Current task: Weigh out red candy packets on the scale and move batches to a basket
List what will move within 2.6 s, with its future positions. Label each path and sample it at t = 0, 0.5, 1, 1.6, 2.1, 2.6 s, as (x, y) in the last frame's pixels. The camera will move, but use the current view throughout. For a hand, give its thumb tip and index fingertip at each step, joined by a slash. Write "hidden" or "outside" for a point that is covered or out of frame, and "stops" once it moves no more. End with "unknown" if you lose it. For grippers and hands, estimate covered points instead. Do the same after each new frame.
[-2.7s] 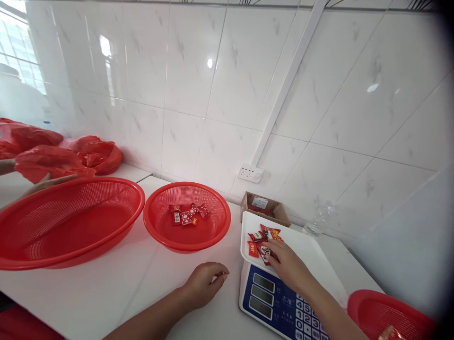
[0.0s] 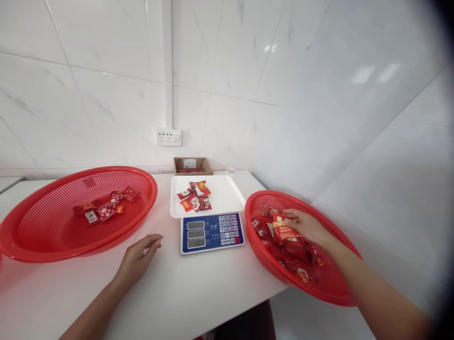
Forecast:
large red and yellow snack packet: (284, 229) (288, 228) (279, 226) (270, 221) stops
right hand: (286, 220)/(282, 213) (290, 218)/(286, 213) (283, 228)/(277, 229) (276, 237)/(273, 221) (288, 226)/(286, 213) (288, 219)/(284, 210)

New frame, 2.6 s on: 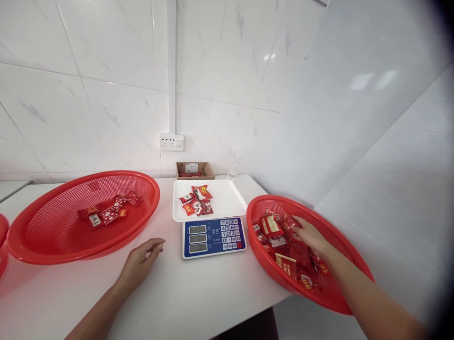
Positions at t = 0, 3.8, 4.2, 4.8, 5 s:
bunch of small red candy packets: hidden hidden (235, 258) (188, 278) (187, 278)
left hand: (162, 246)/(164, 244) (162, 247)/(166, 245) (174, 263)/(180, 258) (185, 281)/(190, 271) (185, 280)/(191, 273)

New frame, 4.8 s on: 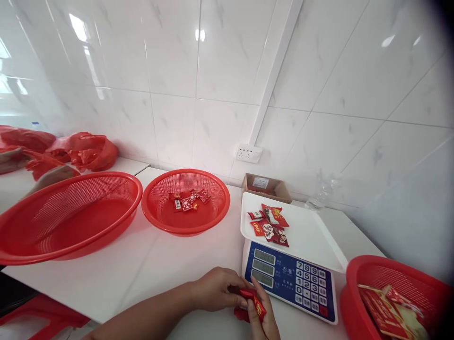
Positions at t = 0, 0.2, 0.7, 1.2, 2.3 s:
left hand: (252, 308)/(254, 298) (251, 307)/(256, 302) (250, 301)/(253, 301) (251, 316)/(259, 306) (238, 317)/(253, 308)

